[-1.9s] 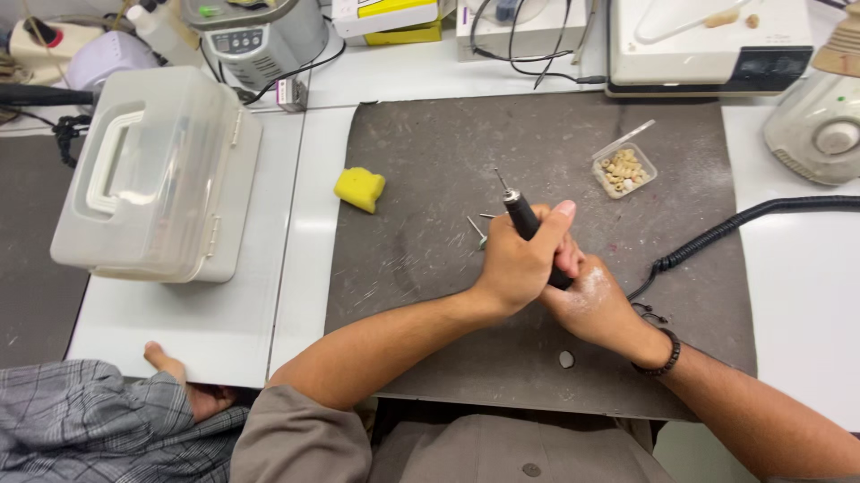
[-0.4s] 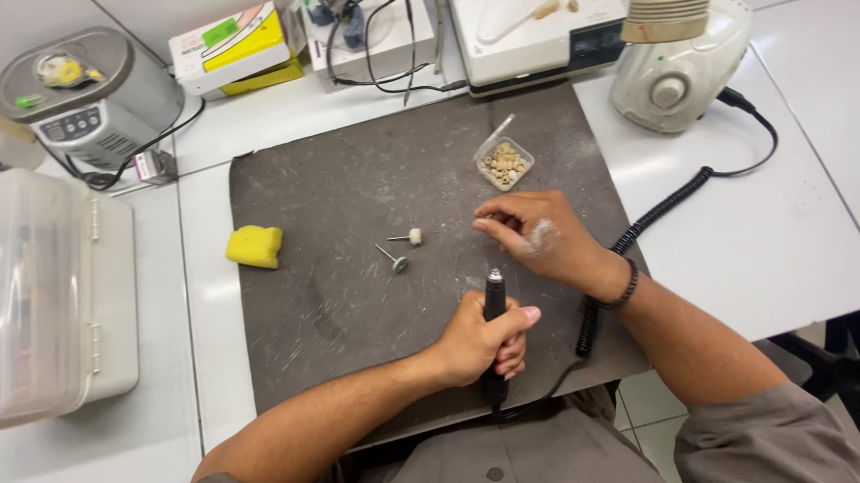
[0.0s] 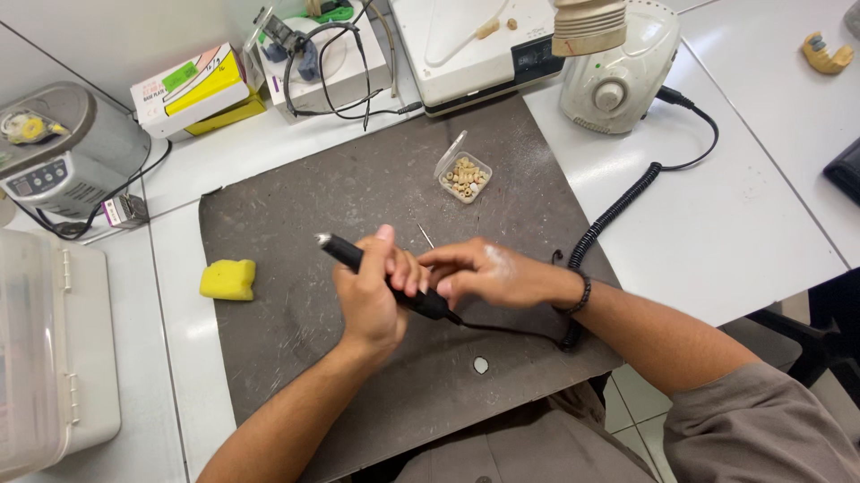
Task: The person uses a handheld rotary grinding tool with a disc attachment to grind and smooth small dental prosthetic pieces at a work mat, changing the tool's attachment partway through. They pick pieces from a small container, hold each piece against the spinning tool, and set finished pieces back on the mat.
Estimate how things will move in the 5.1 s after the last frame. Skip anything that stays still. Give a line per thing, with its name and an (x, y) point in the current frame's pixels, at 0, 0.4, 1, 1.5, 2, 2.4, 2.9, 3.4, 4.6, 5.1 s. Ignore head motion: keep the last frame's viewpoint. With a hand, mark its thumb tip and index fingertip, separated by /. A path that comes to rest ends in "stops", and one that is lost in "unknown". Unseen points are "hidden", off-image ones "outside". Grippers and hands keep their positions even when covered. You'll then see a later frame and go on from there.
black rotary handpiece with coiled cord: (383, 276) (406, 284) (454, 232) (473, 237) (426, 269) (417, 291) (423, 258) (519, 147) (481, 167) (474, 172)
small clear lidded container of dental pieces: (464, 177) (464, 177) (464, 177) (464, 177) (464, 177) (464, 177) (464, 177) (464, 177) (432, 189) (420, 189)
left hand: (393, 236)/(394, 274) (431, 257)/(422, 294) (406, 281)/(394, 208) (366, 257)/(407, 208) (432, 278)/(443, 259) (455, 281)/(445, 305) (453, 228)/(449, 261) (458, 163)/(429, 113) (428, 200)/(434, 179) (432, 219)/(418, 182)
right hand: (439, 285)/(414, 260) (430, 340)/(440, 331) (451, 272)/(443, 263) (446, 279)/(467, 274) (435, 321)/(428, 297) (429, 343)/(439, 343) (428, 290)/(443, 291) (542, 134)/(512, 193) (483, 160)/(464, 192) (478, 162)/(457, 202)

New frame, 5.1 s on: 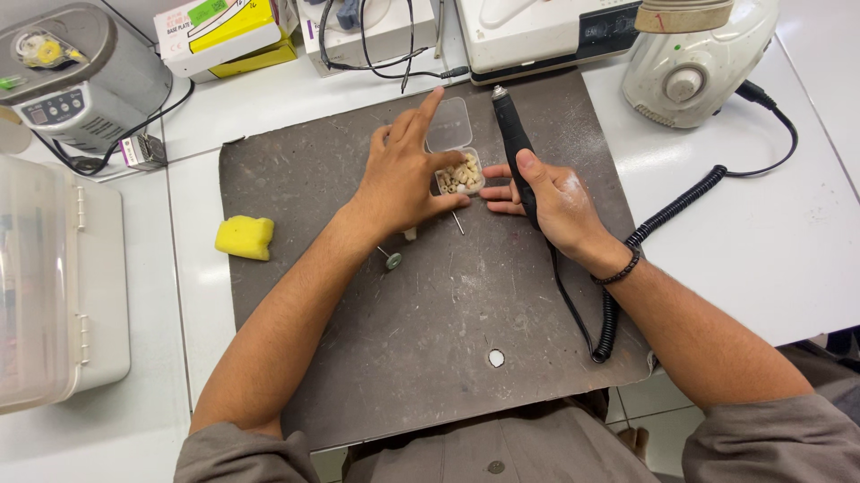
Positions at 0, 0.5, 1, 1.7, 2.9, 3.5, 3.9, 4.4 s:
small clear lidded container of dental pieces: (460, 173) (363, 136) stops
ivory dental bridge: hidden hidden hidden hidden (395, 191) (412, 235) (416, 235) (419, 237)
left hand: (466, 205)/(455, 164) (370, 155)/(363, 132) (382, 132)/(383, 119) (341, 121)/(340, 113) (368, 190)/(378, 184) (386, 235)/(394, 231) (387, 238)/(396, 233) (390, 243)/(397, 233)
right hand: (527, 150)/(496, 190) (518, 150)/(507, 205) (525, 145)/(496, 179) (520, 146)/(511, 199) (518, 146)/(516, 198) (522, 139)/(519, 191) stops

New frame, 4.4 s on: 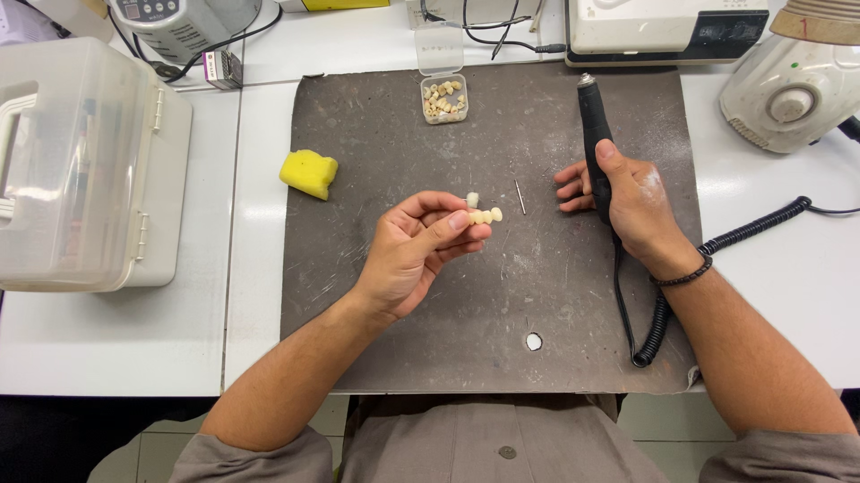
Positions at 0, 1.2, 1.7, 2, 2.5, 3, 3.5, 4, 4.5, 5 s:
black rotary handpiece with coiled cord: (599, 150) (579, 178) (580, 175) (563, 185) (549, 228) (550, 232) (545, 233) (544, 235) (546, 233) (548, 230)
ivory dental bridge: (485, 216) (500, 248) stops
green grinding disc on metal shank: (450, 229) (450, 229) (450, 229) (446, 213) (439, 180) (439, 174) (440, 183) (437, 184) (432, 184) (451, 198)
left hand: (457, 215)/(464, 208) (477, 192)/(489, 178) (452, 204)/(479, 183) (439, 233)/(458, 227) (426, 194)/(441, 172) (428, 190)/(443, 169) (425, 196)/(439, 178) (425, 199)/(438, 183) (418, 199)/(428, 183) (435, 213)/(446, 199)
right hand: (607, 141)/(588, 193) (583, 174)/(574, 218) (583, 173)/(575, 216) (567, 188)/(557, 223) (534, 230)/(534, 240) (528, 240)/(544, 249) (528, 246)/(538, 242) stops

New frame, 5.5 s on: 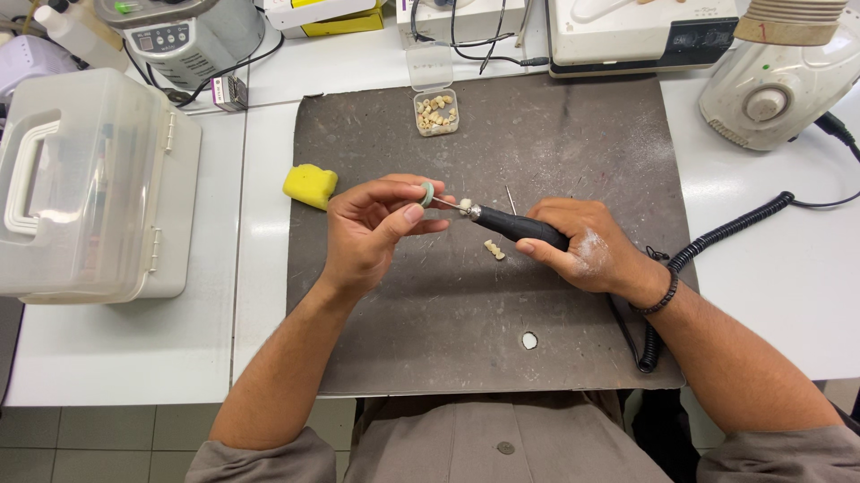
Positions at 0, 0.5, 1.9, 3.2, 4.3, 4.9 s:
black rotary handpiece with coiled cord: (537, 235) (537, 235) (520, 246) (519, 250) (409, 240) (411, 238)
green grinding disc on metal shank: (427, 193) (426, 192) (430, 175) (456, 176) (337, 157) (351, 156)
left hand: (416, 209)/(426, 195) (416, 204)/(423, 191) (448, 225)/(426, 168) (497, 255)/(449, 169) (397, 224)/(419, 214) (402, 220)/(421, 211)
right hand: (517, 247)/(532, 243) (517, 248)/(536, 246) (517, 250)/(531, 279) (529, 236)/(529, 291) (819, 58)/outside unknown

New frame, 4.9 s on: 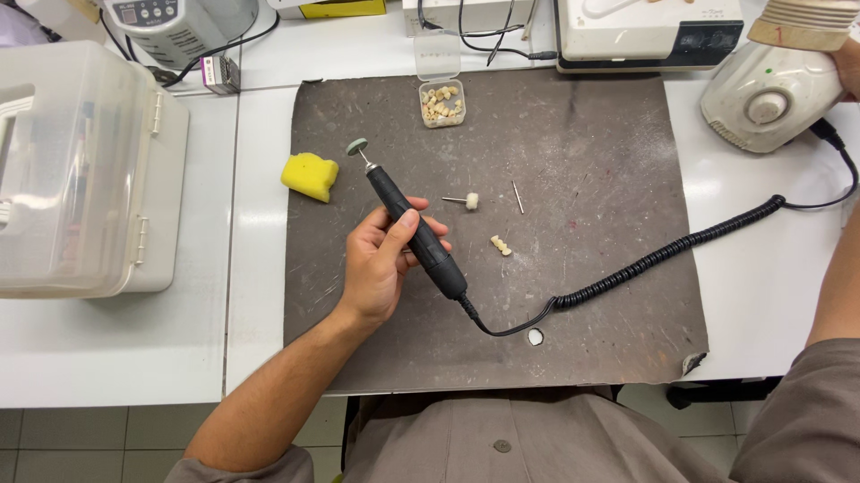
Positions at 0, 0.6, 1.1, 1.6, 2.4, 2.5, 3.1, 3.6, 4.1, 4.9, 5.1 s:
black rotary handpiece with coiled cord: (417, 232) (422, 235) (421, 238) (423, 243) (433, 246) (434, 246) (433, 248) (501, 238) (669, 172) (734, 178) (731, 185)
green grinding disc on metal shank: (356, 146) (366, 147) (363, 153) (366, 158) (375, 160) (376, 160) (376, 164) (463, 148) (651, 75) (707, 175) (701, 193)
left hand: (408, 214)/(426, 205) (416, 218)/(432, 210) (417, 223)/(431, 212) (419, 230)/(433, 218) (432, 238)/(442, 222) (434, 238)/(444, 222) (435, 243)/(443, 226) (520, 257)/(514, 222) (504, 263)/(503, 234) (497, 265)/(497, 247) (496, 265)/(496, 249)

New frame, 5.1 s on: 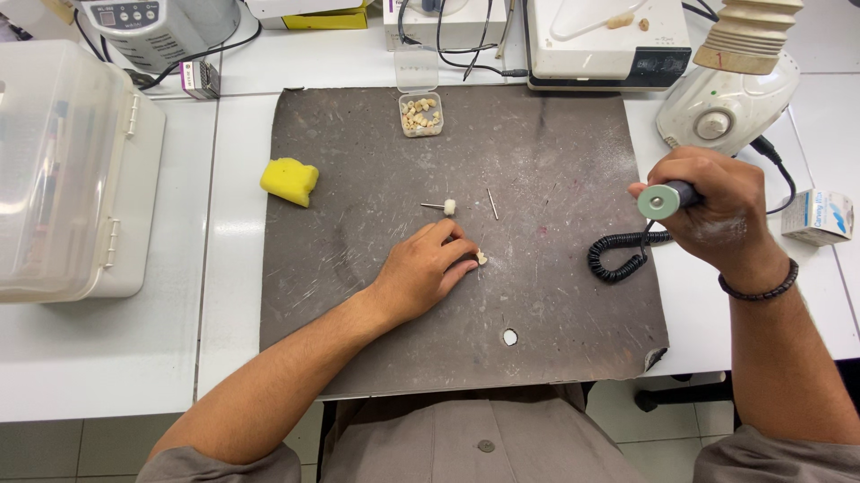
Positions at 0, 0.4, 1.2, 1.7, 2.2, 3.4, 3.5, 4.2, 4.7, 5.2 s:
black rotary handpiece with coiled cord: (683, 195) (640, 215) (553, 257) (543, 262) (548, 269) (566, 245) stops
green grinding disc on metal shank: (657, 201) (616, 224) (532, 272) (526, 276) (536, 286) (503, 263) (500, 267) (493, 259) (489, 261) (497, 253)
left hand: (473, 270)/(473, 254) (474, 267)/(476, 257) (463, 247)/(467, 245) (471, 265)/(481, 246) (469, 270)/(481, 257) (472, 277)/(475, 264) (474, 280)/(477, 266) (473, 274)/(478, 259) stops
right hand: (633, 197)/(659, 187) (704, 161)/(722, 150) (498, 262)/(503, 230) (492, 265)/(494, 245) (498, 276)/(498, 253) (491, 280)/(534, 261) (482, 283)/(534, 264) (480, 277)/(536, 261) stops

